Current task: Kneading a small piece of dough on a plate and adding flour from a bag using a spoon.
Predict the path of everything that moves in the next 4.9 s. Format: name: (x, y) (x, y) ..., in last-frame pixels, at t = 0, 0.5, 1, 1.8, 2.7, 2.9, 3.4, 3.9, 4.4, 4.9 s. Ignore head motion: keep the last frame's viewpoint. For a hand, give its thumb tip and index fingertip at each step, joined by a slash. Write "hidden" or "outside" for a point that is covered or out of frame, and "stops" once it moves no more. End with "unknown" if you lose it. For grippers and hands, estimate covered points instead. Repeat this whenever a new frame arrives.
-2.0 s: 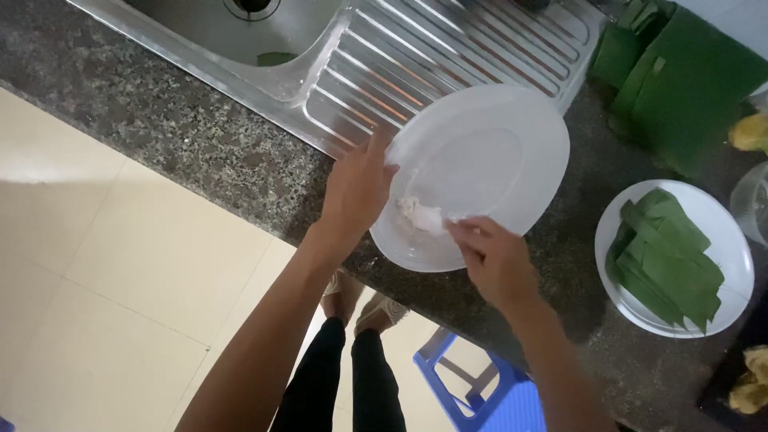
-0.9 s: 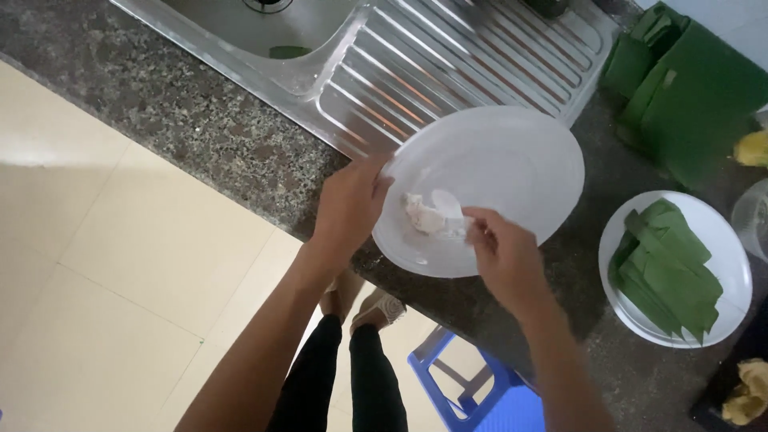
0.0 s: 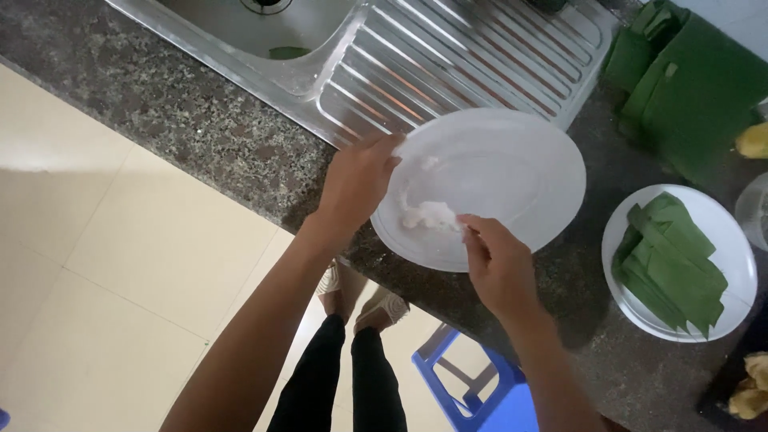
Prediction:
large white oval plate: (478, 190) (480, 177) (469, 170) (468, 167) (471, 161) (471, 158) (471, 161) (453, 139) (413, 176) (405, 185)
small piece of white dough: (426, 216) (427, 216) (428, 216) (425, 227) (434, 219) (435, 214) (435, 218) (438, 204) (474, 177) (468, 179)
small white plastic spoon: (450, 218) (442, 219) (473, 219) (454, 222) (446, 226) (446, 223) (448, 217) (470, 207) (519, 187) (493, 187)
left hand: (396, 156)/(404, 138) (391, 166)/(392, 144) (384, 195)/(370, 172) (388, 205)/(370, 186) (393, 203)/(376, 186) (394, 206)/(375, 188) (395, 207)/(378, 191) (395, 206)/(374, 194) (419, 199)/(418, 178) (409, 192)/(417, 163)
right hand: (463, 235)/(456, 221) (437, 257)/(421, 224) (482, 243)/(488, 218) (469, 246)/(465, 226) (450, 256)/(433, 230) (451, 252)/(432, 223) (462, 243)/(444, 215) (479, 235)/(475, 203) (527, 205)/(527, 191) (504, 191)/(498, 179)

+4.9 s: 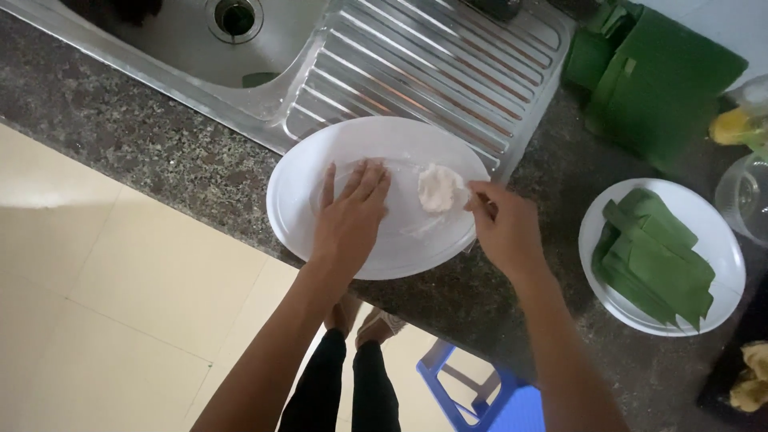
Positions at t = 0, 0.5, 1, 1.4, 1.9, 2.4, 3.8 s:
small piece of white dough: (438, 188) (433, 197) (433, 195) (435, 203) (436, 215) stops
small white plastic spoon: (463, 194) (460, 194) (445, 198) (443, 172) (453, 214) (446, 214) (452, 198)
left hand: (382, 205)/(388, 176) (383, 206)/(390, 178) (383, 204)/(389, 174) (386, 198)/(399, 172) (380, 193)/(398, 171) (381, 199)/(399, 177) (377, 194)/(370, 155)
right hand: (473, 198)/(468, 187) (480, 215)/(475, 199) (462, 214)/(442, 200) (468, 178)/(458, 166) (479, 228)/(464, 215) (459, 239)/(438, 212) (485, 209)/(467, 196)

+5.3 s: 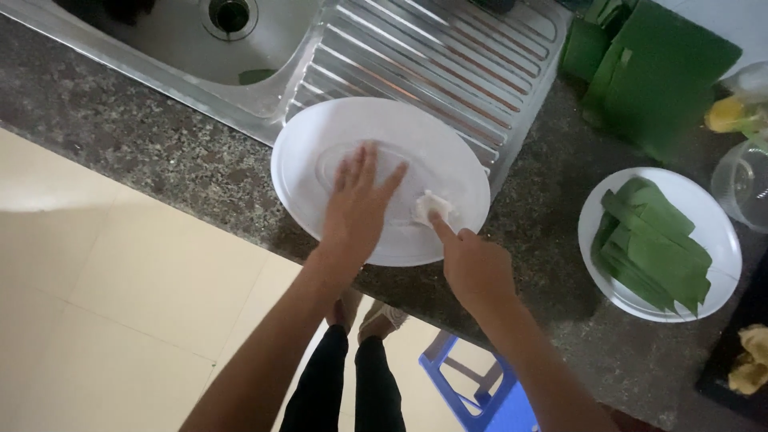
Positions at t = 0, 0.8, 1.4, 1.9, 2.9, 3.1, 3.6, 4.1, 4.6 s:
large white oval plate: (380, 181) (380, 182) (378, 191) (379, 191) (381, 190) (381, 190) (382, 190) (382, 188) (390, 207)
small white plastic spoon: (445, 215) (440, 204) (461, 207) (462, 200) (440, 193) (456, 184) (439, 211) (435, 210) (458, 222)
left hand: (380, 200)/(401, 166) (378, 202)/(404, 168) (400, 214)/(395, 173) (400, 216)/(395, 172) (405, 214)/(398, 172) (405, 213)/(398, 172) (403, 212)/(398, 170) (395, 218)/(398, 169) (412, 222)/(403, 186)
right hand: (452, 247)/(435, 215) (453, 229)/(435, 207) (465, 225)/(468, 210) (469, 229)/(473, 199) (447, 220)/(429, 195) (474, 203)/(467, 189) (454, 228)/(445, 221) (445, 238)/(429, 204) (466, 241)/(459, 209)

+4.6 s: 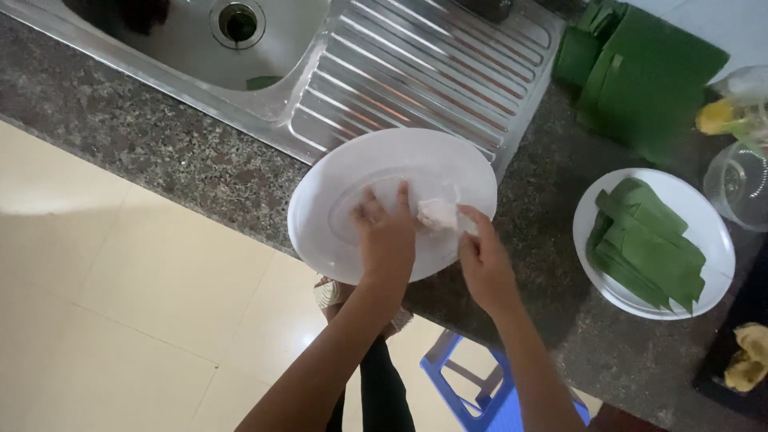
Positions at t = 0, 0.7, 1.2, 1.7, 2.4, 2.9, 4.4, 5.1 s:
large white oval plate: (392, 206) (413, 234) (423, 243) (430, 247) (429, 247) (448, 262) (458, 271) (483, 269)
small piece of white dough: (436, 215) (459, 225) (463, 238) (463, 234) (465, 235) (469, 234) (464, 239) (461, 244)
small white plastic spoon: (458, 220) (480, 232) (492, 228) (476, 239) (477, 237) (506, 243) (483, 250) (519, 278)
left hand: (415, 221)/(405, 186) (440, 255)/(440, 227) (425, 277)/(426, 254) (440, 277)/(433, 244) (445, 271)/(432, 240) (467, 283)/(451, 255) (448, 295)/(454, 268) (412, 230)/(377, 199)
right hand: (466, 238)/(460, 207) (486, 253)/(482, 233) (506, 253)/(513, 215) (486, 264)/(466, 238) (479, 258)/(460, 234) (513, 264)/(512, 254) (486, 283)/(479, 242) (524, 295)/(524, 274)

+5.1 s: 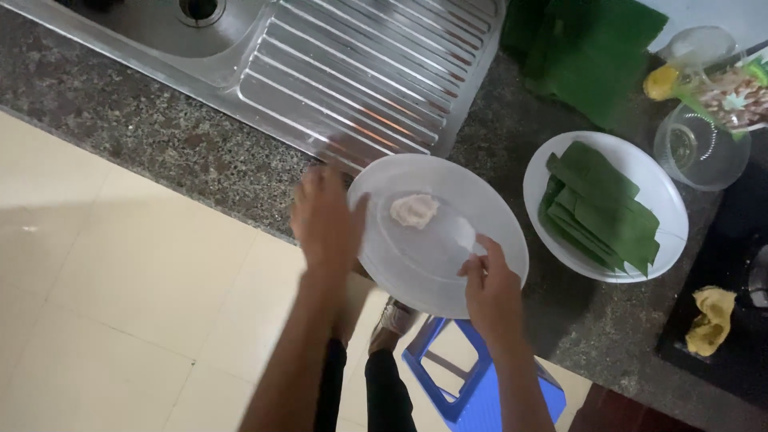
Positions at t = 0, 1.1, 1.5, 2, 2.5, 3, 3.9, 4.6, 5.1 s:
large white oval plate: (437, 235) (453, 217) (458, 207) (449, 199) stops
small white plastic spoon: (469, 240) (423, 218) (452, 222) (419, 230) (432, 225) (423, 219) hidden (419, 213) (419, 215)
left hand: (366, 197)/(329, 166) (375, 227)/(358, 217) (384, 247)/(363, 236) (387, 253)/(367, 237) (388, 252)/(367, 239) (389, 250)/(368, 234) (393, 249)/(369, 228) (381, 234)/(363, 210) (384, 237)/(362, 211)
right hand: (474, 256)/(476, 237) (423, 247)/(415, 208) (457, 246)/(464, 216) (429, 243)/(419, 231) (444, 245)/(448, 217) (443, 236)/(429, 210) (419, 221)/(404, 194) (437, 229)/(423, 218) (429, 245)/(410, 210)

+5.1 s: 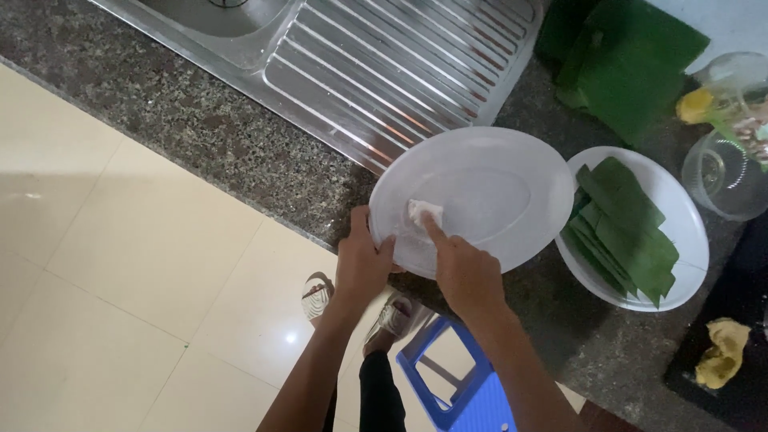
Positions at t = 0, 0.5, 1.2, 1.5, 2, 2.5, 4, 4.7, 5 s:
large white oval plate: (472, 204) (473, 203) (471, 202) (469, 225) (465, 225) (464, 221) (468, 209) (470, 223) (468, 222)
small piece of white dough: (424, 215) (425, 212) (410, 218) (407, 231) (430, 219) (422, 215) (426, 206) (420, 207) (412, 215)
small white plastic spoon: (434, 220) (461, 213) (422, 226) (422, 242) (449, 230) (458, 216) (442, 214) (462, 194) (423, 220)
left hand: (398, 239)/(377, 210) (400, 240)/(381, 212) (400, 237)/(384, 206) (381, 223)/(377, 203) (378, 202)/(378, 186) (377, 198)/(376, 182) (383, 212)/(374, 192) (385, 209)/(377, 179) (387, 203)/(380, 172)
right hand: (443, 252)/(426, 213) (477, 231)/(464, 204) (440, 237)/(423, 214) (440, 247)/(413, 227) (462, 246)/(450, 219) (468, 239)/(466, 214) (455, 240)/(445, 209) (477, 206)/(472, 196) (439, 243)/(425, 230)

